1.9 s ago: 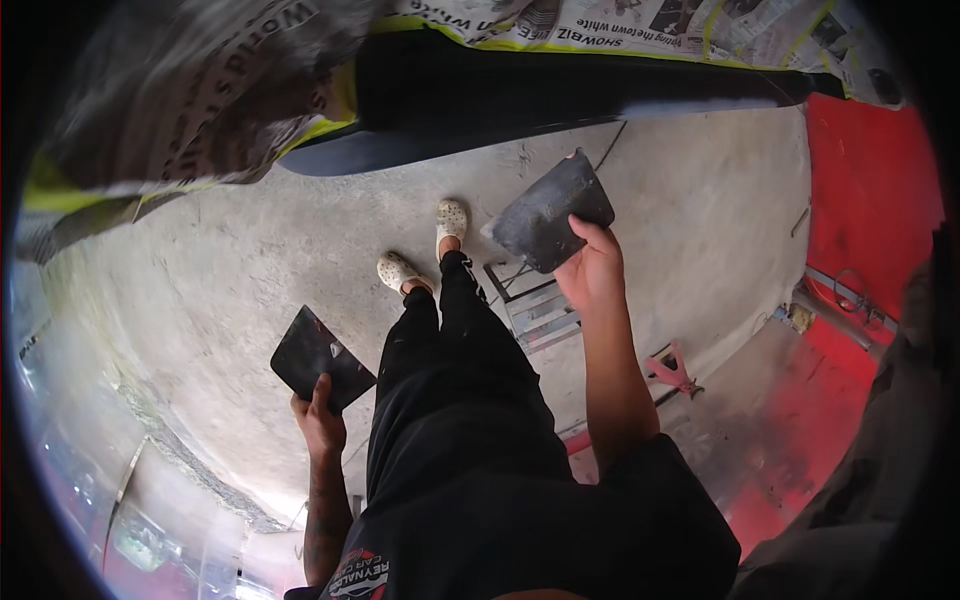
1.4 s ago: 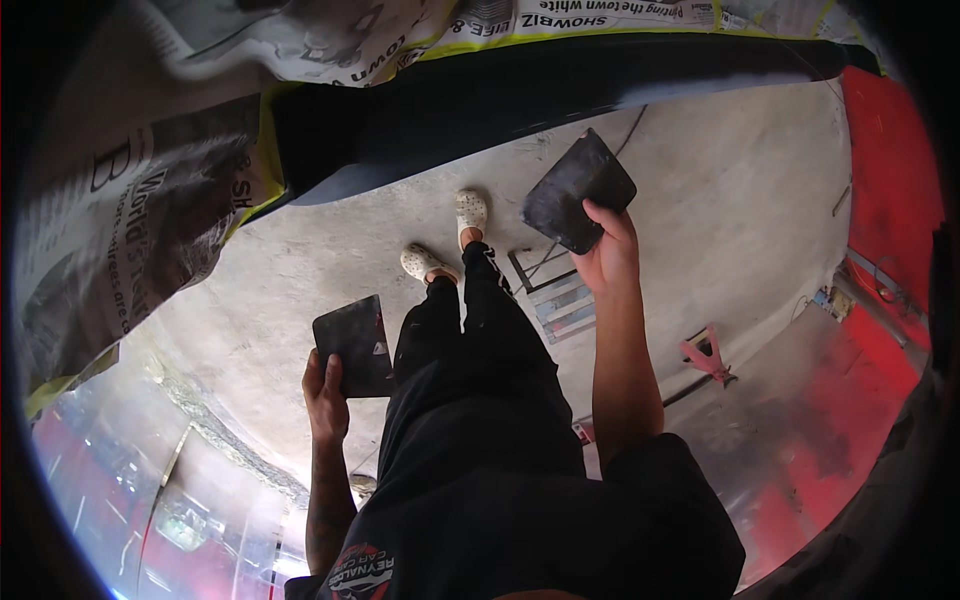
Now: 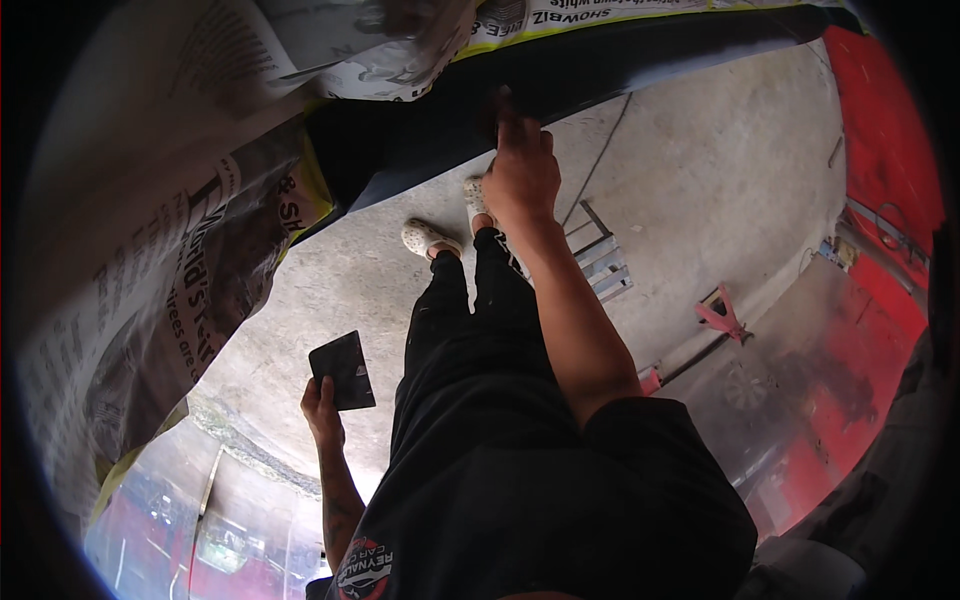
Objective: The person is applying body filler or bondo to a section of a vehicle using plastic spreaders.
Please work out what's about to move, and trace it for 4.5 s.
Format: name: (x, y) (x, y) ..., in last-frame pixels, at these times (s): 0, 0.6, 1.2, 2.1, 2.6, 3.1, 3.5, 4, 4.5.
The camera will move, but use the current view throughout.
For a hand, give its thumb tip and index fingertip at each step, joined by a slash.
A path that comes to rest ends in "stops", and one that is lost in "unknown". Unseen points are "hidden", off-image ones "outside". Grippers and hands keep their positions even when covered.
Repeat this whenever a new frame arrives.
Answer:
dark rectangular filler spreader: (502, 117) (512, 115) (480, 132) (512, 124) (511, 138) (527, 118) (503, 134) (520, 112) (500, 133)
right hand: (508, 154)/(506, 100) (508, 149)/(510, 90) (483, 164)/(481, 119) (523, 160)/(512, 116) (500, 157)/(502, 120) (530, 151)/(530, 113) (500, 160)/(490, 112) (531, 131)/(522, 85) (480, 155)/(478, 108)

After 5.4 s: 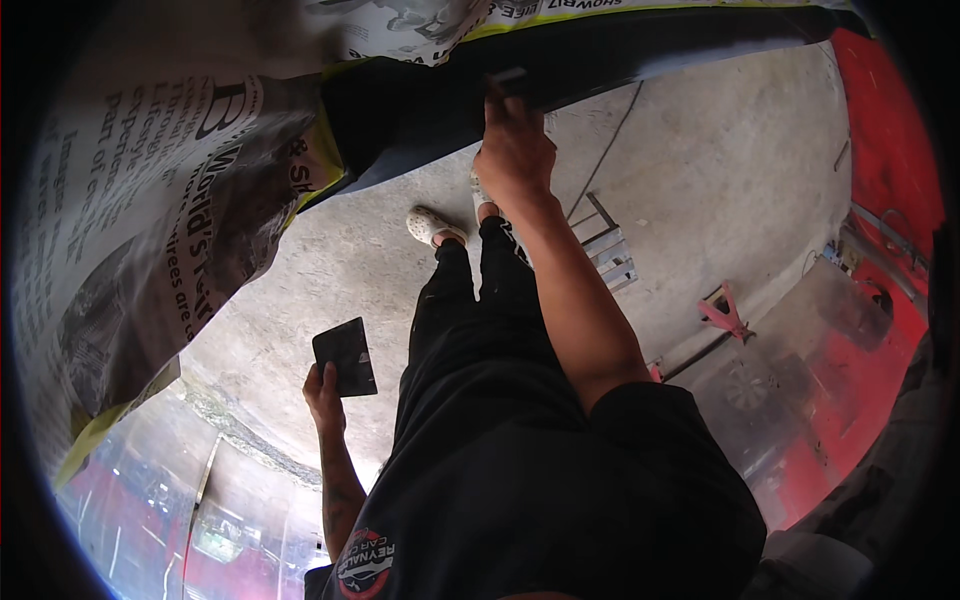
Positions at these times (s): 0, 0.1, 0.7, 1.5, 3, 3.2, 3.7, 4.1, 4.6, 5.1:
dark rectangular filler spreader: (511, 111) (511, 116) (529, 91) (539, 102) (582, 242) (582, 226) (547, 186) (465, 108) (459, 115) (470, 109)
dark spreader with red filler smears: (345, 357) (344, 358) (342, 358) (342, 357) (453, 191) (438, 183) (392, 269) (362, 318) (353, 321) (353, 320)
left hand: (329, 359)/(336, 363) (328, 358)/(336, 362) (326, 357)/(333, 359) (325, 358)/(333, 359) (450, 202)/(464, 196) (449, 217)/(442, 186) (402, 283)/(408, 274) (367, 326)/(373, 322) (354, 329)/(360, 325) (355, 327)/(361, 325)
right hand: (499, 137)/(492, 80) (490, 139)/(489, 92) (538, 112)/(530, 64) (542, 128)/(538, 84) (582, 257)/(556, 233) (596, 251)/(555, 223) (555, 188)/(543, 159) (477, 122)/(474, 103) (451, 132)/(439, 92) (468, 119)/(457, 89)

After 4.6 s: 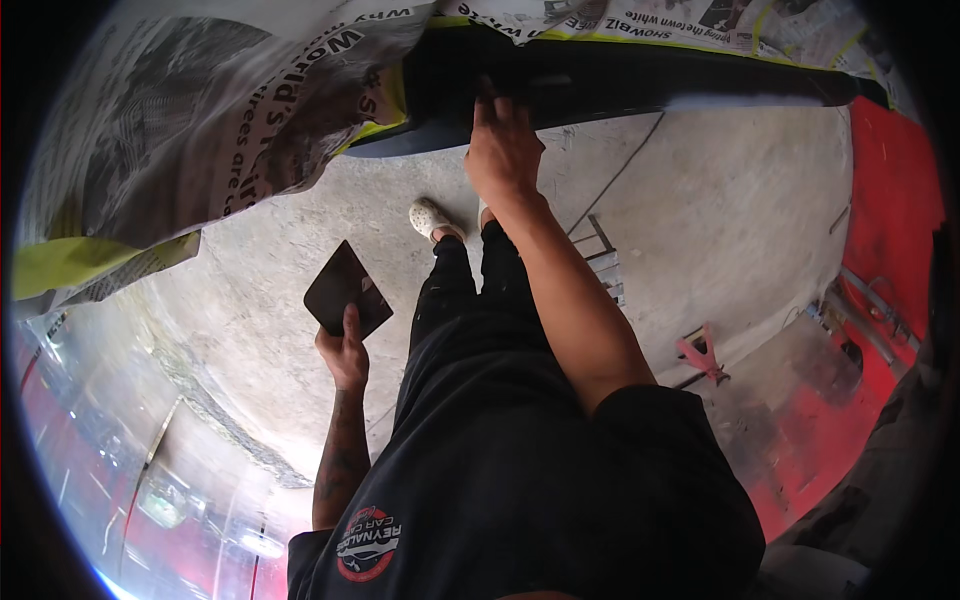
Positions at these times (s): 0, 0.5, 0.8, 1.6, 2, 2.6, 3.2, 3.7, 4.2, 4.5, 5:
dark rectangular filler spreader: (498, 108) (510, 105) (492, 105) (506, 98) (491, 103) (539, 137) (610, 203) (646, 220) (617, 272) (639, 263) (617, 260)
dark spreader with red filler smears: (348, 292) (349, 291) (351, 288) (355, 294) (353, 296) (350, 296) (377, 281) (512, 158) (527, 177) (541, 161) (525, 150)
left hand: (349, 300)/(354, 298) (351, 299)/(356, 298) (351, 297)/(356, 296) (357, 303)/(360, 300) (356, 304)/(359, 301) (352, 303)/(354, 299) (379, 296)/(371, 278) (511, 213)/(523, 161) (532, 192)/(530, 177) (535, 218)/(557, 175) (523, 194)/(522, 147)
right hand: (486, 123)/(484, 82) (507, 114)/(501, 84) (492, 121)/(481, 87) (510, 110)/(512, 95) (486, 115)/(483, 88) (542, 131)/(542, 112) (612, 203)/(620, 182) (638, 240)/(629, 206) (600, 302)/(593, 280) (625, 281)/(618, 252) (618, 277)/(610, 253)

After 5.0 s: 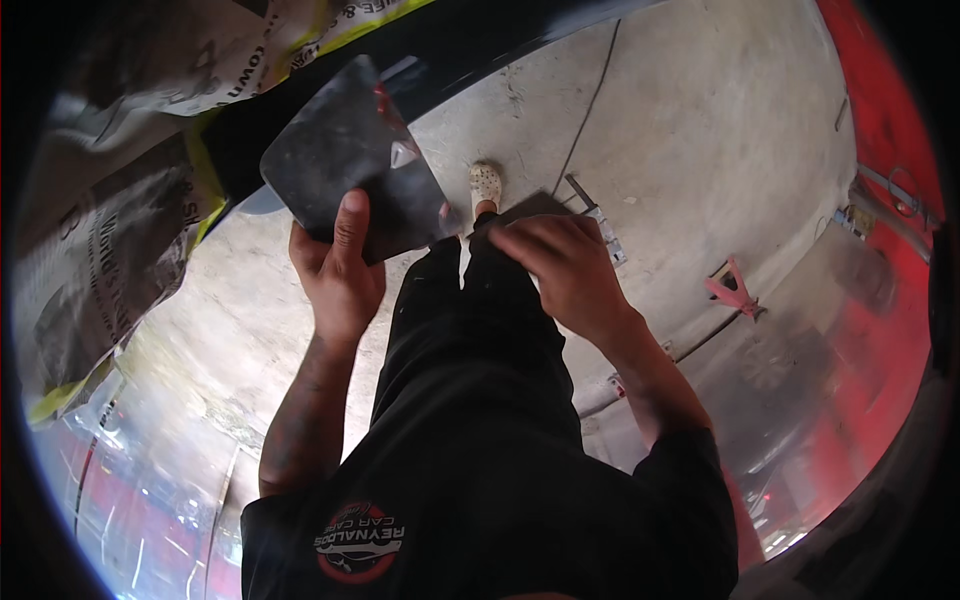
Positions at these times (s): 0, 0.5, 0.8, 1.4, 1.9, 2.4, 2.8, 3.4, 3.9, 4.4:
dark rectangular filler spreader: (522, 232) (613, 156) (596, 127) (551, 98) (526, 80) (529, 81) (529, 92) (611, 143) (615, 162) (615, 161)
dark spreader with red filler smears: (357, 162) (485, 193) (493, 137) (467, 151) (460, 217) (460, 224) (460, 227) (490, 154) (494, 106) (495, 107)
left hand: (370, 206)/(355, 160) (457, 186)/(461, 157) (469, 140)/(474, 66) (446, 145)/(458, 76) (436, 216)/(438, 159) (435, 228)/(435, 169) (434, 231)/(435, 172) (458, 157)/(452, 88) (486, 69)/(437, 15) (481, 79)/(448, 17)
right hand: (532, 251)/(507, 228) (622, 157)/(622, 140) (585, 151)/(585, 109) (542, 140)/(519, 95) (510, 111)/(486, 95) (523, 122)/(487, 86) (512, 126)/(491, 102) (599, 166)/(585, 130) (604, 183)/(594, 149) (604, 183)/(595, 148)

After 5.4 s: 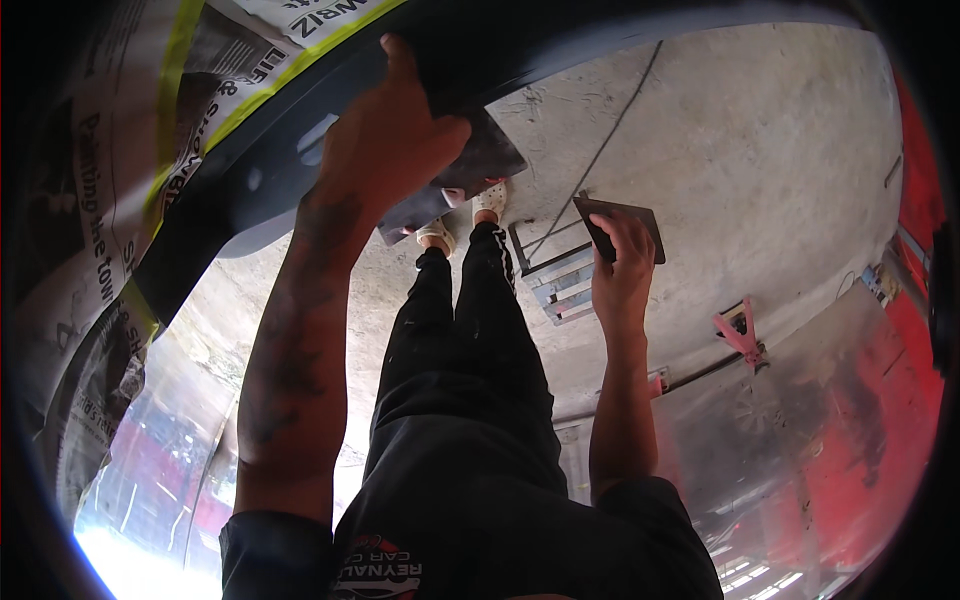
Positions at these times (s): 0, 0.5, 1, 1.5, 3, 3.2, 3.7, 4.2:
dark rectangular filler spreader: (619, 231) (636, 113) (594, 67) (535, 191) (344, 284) (349, 291) stops
dark spreader with red filler smears: (453, 172) (472, 152) (416, 183) (413, 297) (341, 373) stops
left hand: (445, 118)/(381, 39) (466, 112)/(438, 16) (400, 131)/(393, 37) (409, 227)/(399, 198) (312, 321)/(328, 334) (316, 327)/(335, 340) stops
right hand: (601, 244)/(600, 213) (608, 144)/(600, 92) (570, 109)/(539, 51) (582, 188)/(569, 159) (351, 148)/(383, 82) (352, 111)/(390, 49) (351, 99)/(394, 33) (329, 115)/(388, 39)

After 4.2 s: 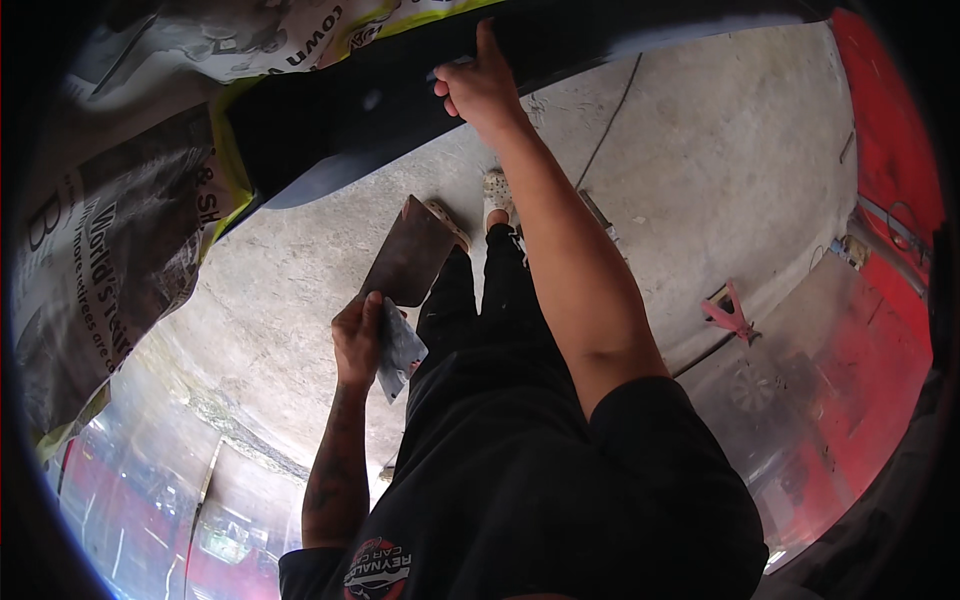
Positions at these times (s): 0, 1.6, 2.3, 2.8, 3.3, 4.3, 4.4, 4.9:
dark rectangular filler spreader: (410, 252) (439, 223) (498, 214) (508, 212) (471, 229) (523, 166) (536, 158) (599, 185)
dark spreader with red filler smears: (399, 349) (422, 329) (466, 331) (480, 321) (455, 338) (488, 290) (500, 279) (525, 271)
left hand: (374, 288)/(393, 307) (394, 264)/(412, 290) (442, 242)/(456, 274) (451, 235)/(457, 265) (422, 265)/(423, 288) (475, 191)/(497, 241) (493, 185)/(505, 234) (524, 178)/(539, 231)
right hand: (438, 68)/(485, 23) (501, 168)/(506, 124) (566, 210)/(564, 162) (576, 186)/(569, 148) (520, 70)/(523, 44) (608, 159)/(630, 120) (614, 158)/(634, 122) (641, 159)/(666, 126)

